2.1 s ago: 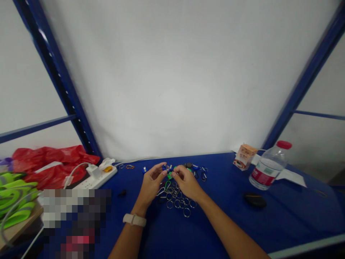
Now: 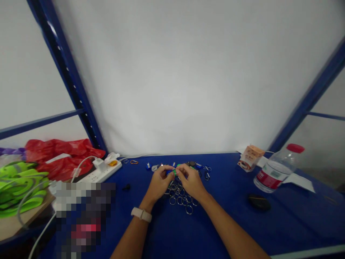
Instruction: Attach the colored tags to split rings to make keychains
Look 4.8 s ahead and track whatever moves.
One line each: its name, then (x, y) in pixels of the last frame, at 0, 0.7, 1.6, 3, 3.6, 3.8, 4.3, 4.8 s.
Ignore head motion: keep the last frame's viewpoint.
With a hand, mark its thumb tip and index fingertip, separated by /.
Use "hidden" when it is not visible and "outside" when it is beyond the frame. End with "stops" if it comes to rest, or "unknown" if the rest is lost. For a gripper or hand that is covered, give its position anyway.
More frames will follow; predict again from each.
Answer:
left hand: (176, 172)/(175, 169) (173, 175)/(173, 175) (172, 174)/(172, 172) (176, 175)/(175, 173) (175, 174)/(175, 174) (174, 174)/(175, 174) (175, 175)/(176, 176) (174, 178)/(177, 176)
right hand: (177, 170)/(175, 172) (174, 178)/(176, 182) (174, 177)/(174, 181) (177, 174)/(175, 174) (177, 171)/(177, 176) (176, 172)/(176, 177) stops

